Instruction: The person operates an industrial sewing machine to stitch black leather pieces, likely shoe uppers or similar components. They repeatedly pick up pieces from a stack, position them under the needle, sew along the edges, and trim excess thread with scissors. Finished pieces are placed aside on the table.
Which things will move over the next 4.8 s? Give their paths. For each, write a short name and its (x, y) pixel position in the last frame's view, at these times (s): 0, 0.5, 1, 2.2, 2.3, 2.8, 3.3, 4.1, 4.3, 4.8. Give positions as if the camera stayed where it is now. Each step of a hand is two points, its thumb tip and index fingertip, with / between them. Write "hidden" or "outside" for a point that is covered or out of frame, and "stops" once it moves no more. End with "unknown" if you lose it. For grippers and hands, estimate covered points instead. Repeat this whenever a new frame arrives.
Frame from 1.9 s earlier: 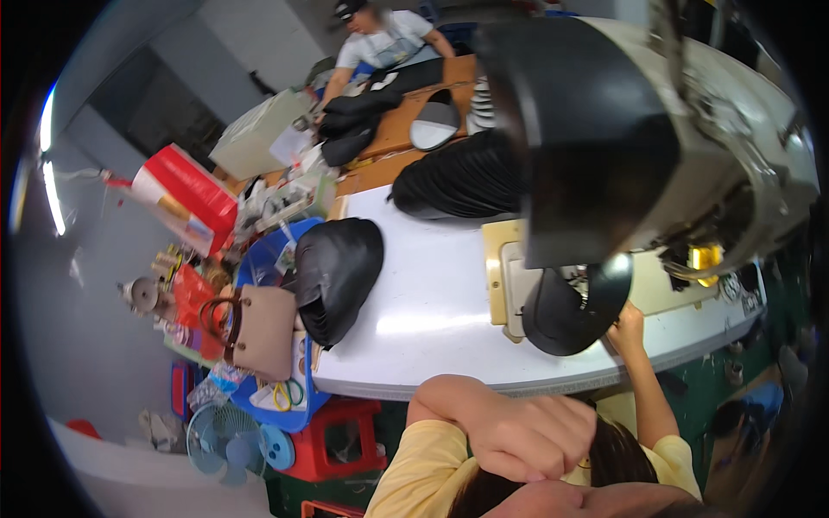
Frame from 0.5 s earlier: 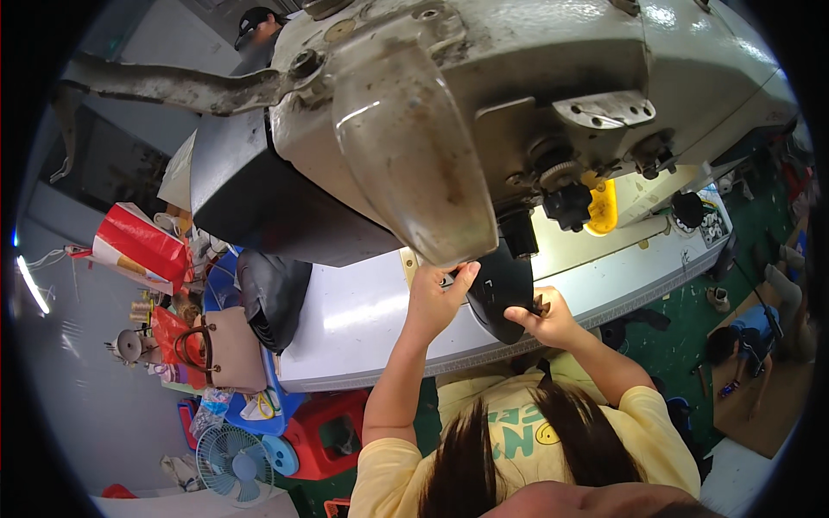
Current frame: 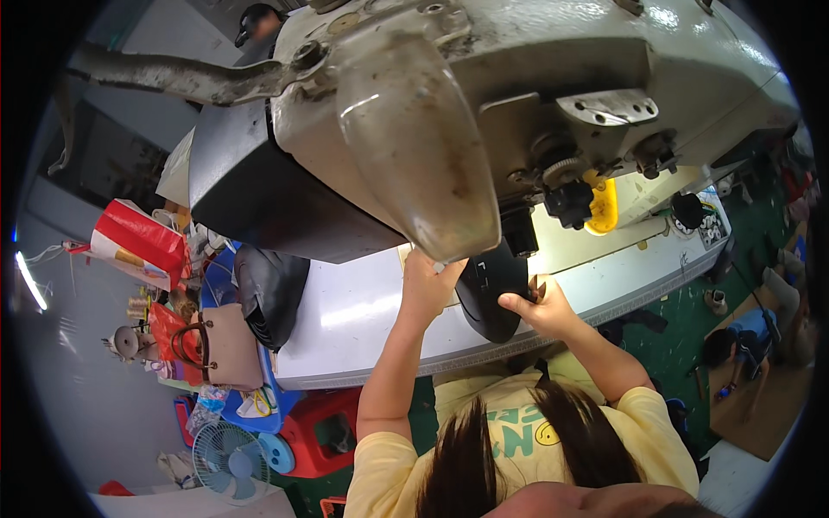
black leather shoe upper: (494, 293) (492, 293) (484, 296) (494, 255) (491, 255) (490, 249) (487, 240) (444, 320) (447, 318) (349, 249)
small thread snips: (536, 291) (539, 288) (538, 276) hidden hidden hidden hidden (455, 341) (453, 336) (485, 307)
left hand: (462, 250)/(458, 259) (469, 252)/(460, 251) (461, 248)/(446, 213) (441, 228)/(441, 224) (438, 226)/(439, 224) (439, 221)/(441, 218) (401, 192)/(399, 189) (419, 366)/(414, 359) (421, 365)/(417, 357) (313, 268)/(310, 256)
right hand: (500, 300)/(502, 294) (506, 303)/(522, 307) (504, 286)/(528, 285) (560, 211)/(574, 186) (560, 206)/(568, 188) (561, 198)/(561, 186) (562, 195)/(566, 190) (448, 350)/(458, 332) (448, 342)/(461, 328) (480, 312)/(493, 304)

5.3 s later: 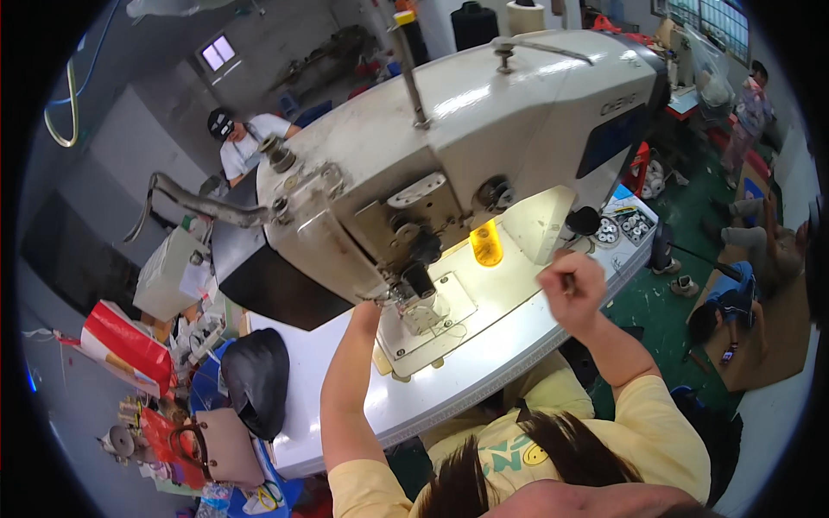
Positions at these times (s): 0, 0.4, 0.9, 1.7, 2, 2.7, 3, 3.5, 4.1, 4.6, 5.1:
black leather shoe upper: (258, 377) (258, 377) (258, 377) (255, 400) (354, 377) (355, 355) (373, 321) (411, 321) (409, 323) (406, 317) (413, 321)
small thread snips: (569, 282) (499, 337) (505, 323) (496, 330) (436, 362) (434, 352) (469, 357) (463, 318) (459, 320) (456, 320) (489, 305)
left hand: (364, 259)/(356, 250) (361, 262)/(353, 252) (312, 344)/(299, 337) (256, 427)/(254, 432) (358, 410)/(357, 410) (336, 359)/(342, 376) (362, 285)/(357, 277) (394, 306)/(391, 295) (393, 306)/(383, 287) (392, 300)/(378, 277) (402, 309)/(403, 316)
right hand: (528, 278)/(551, 274) (474, 329)/(493, 329) (489, 324)/(502, 324) (490, 330)/(496, 329) (422, 376)/(410, 363) (412, 365)/(405, 362) (441, 345)/(427, 338) (462, 303)/(434, 290) (460, 305)/(431, 290) (459, 307)/(432, 291) (470, 298)/(464, 280)

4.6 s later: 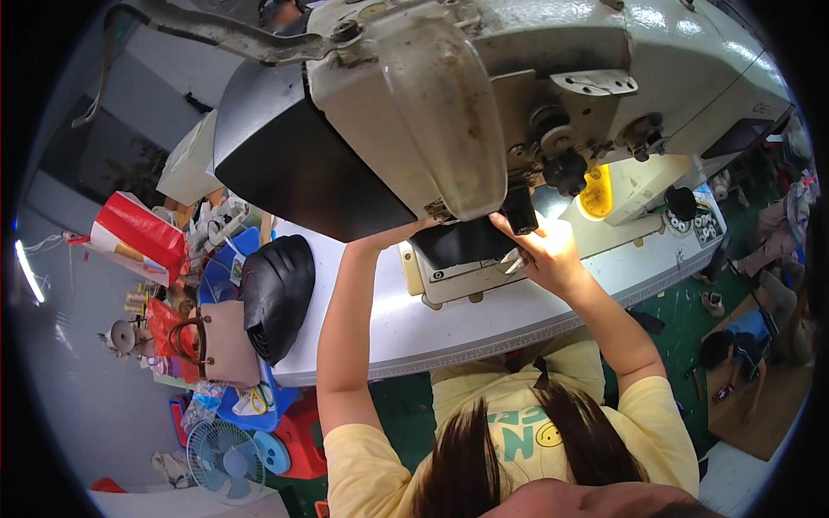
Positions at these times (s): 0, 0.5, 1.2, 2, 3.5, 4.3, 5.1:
black leather shoe upper: (464, 243) (472, 251) (491, 259) (490, 260) (476, 251) (485, 262) (490, 257)
small thread snips: (517, 260) (556, 253) (541, 257) (548, 242) (512, 280) (516, 264) (521, 283)
left hand: (444, 216)/(432, 186) (455, 230)/(454, 238) (481, 259)/(481, 273) (485, 299)/(480, 298) (476, 259)/(475, 266) (476, 259)/(462, 284) (474, 245)/(473, 256)
right hand: (523, 246)/(500, 219) (536, 239)/(538, 216) (510, 265)/(521, 266) (515, 251)/(533, 252) (515, 263)/(495, 241) (521, 250)/(517, 239) (519, 219)/(513, 212)

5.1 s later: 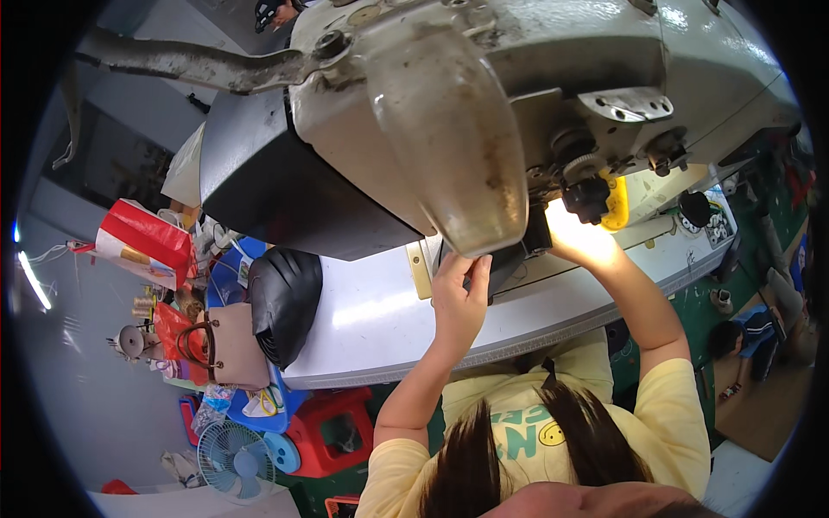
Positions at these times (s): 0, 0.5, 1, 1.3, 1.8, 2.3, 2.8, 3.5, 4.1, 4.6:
black leather shoe upper: (501, 265) (503, 280) (509, 285) (504, 286) (506, 290) (486, 284) (499, 252) (494, 245) (434, 322) (436, 322)
small thread snips: (532, 289) (535, 298) (549, 302) (552, 290) (558, 281) (538, 260) hidden hidden (459, 331) (447, 328)
left hand: (485, 252)/(484, 262) (476, 247)/(471, 257) (485, 260)/(471, 270) (478, 241)/(470, 248) (481, 253)/(472, 245) (445, 203)/(441, 186) (448, 229)/(447, 218) (408, 180)/(416, 172) (413, 367)/(410, 362) (412, 368)/(408, 361)
right hand: (530, 224)/(525, 216) (504, 303)/(507, 302) (516, 313)/(525, 315) (517, 297)/(542, 306) (523, 287)/(542, 296) (502, 263)/(530, 274) (567, 199)/(576, 191) (566, 195)/(575, 195) (458, 342)/(468, 324) (443, 336)/(452, 321)

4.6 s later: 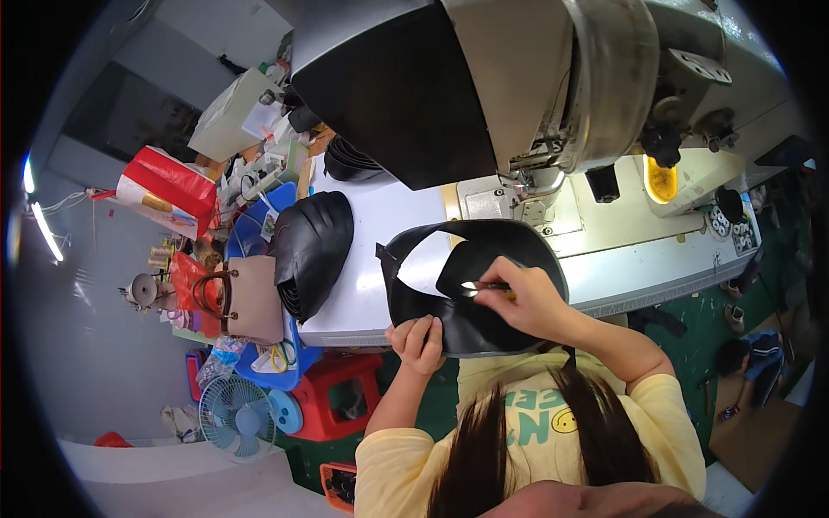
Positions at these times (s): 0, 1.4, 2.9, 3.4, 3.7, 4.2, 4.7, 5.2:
black leather shoe upper: (473, 282) hidden hidden hidden hidden (387, 115) stops
black leather shoe upper: (313, 249) (313, 249) (460, 264) (464, 259) (458, 260) (450, 257) (445, 253) (444, 223)
small thread snips: (484, 289) (539, 275) (510, 273) (516, 269) (514, 269) (503, 257) (504, 271) (517, 277)
left hand: (442, 329)/(439, 321) (409, 191)/(396, 172) (443, 296)/(463, 291) (455, 291)/(471, 293) (455, 291)/(468, 293) (446, 288)/(456, 295) (446, 282)/(456, 285) (441, 240)/(444, 255)
right hand: (480, 297)/(490, 283) (549, 276)/(541, 267) (479, 286)/(477, 283) (483, 279)/(496, 281) (483, 275)/(480, 263) (482, 258)/(483, 241) (489, 263)/(480, 247) (509, 272)/(490, 257)

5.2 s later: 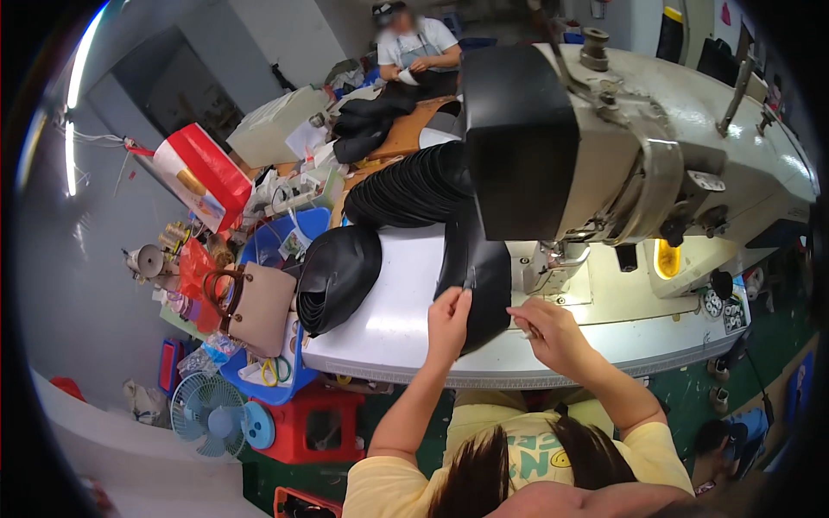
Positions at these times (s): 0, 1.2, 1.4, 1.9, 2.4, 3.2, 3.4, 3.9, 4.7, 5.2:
black leather shoe upper: (474, 277) (548, 281) (548, 282) (542, 281) (544, 280) (537, 275) (534, 275) (568, 308) (563, 299) (563, 294)
small thread snips: (534, 332) (598, 299) (603, 294) (603, 296) (601, 296) (596, 297) (603, 299) (603, 316) (601, 301) (599, 294)
left hand: (468, 292)/(467, 306) (531, 257)/(531, 239) (526, 257)/(522, 240) (523, 252)/(518, 227) (526, 254)/(520, 227) (525, 234)/(512, 196) (519, 244)/(512, 221) (551, 290)/(549, 305) stops
right hand: (526, 327)/(514, 311) (594, 287)/(587, 258) (594, 287)/(590, 256) (593, 289)/(591, 257) (592, 290)/(592, 256) (594, 289)/(589, 256) (596, 290)/(593, 259) (575, 321)/(582, 320) (570, 314)/(584, 304) (568, 299)/(587, 297)

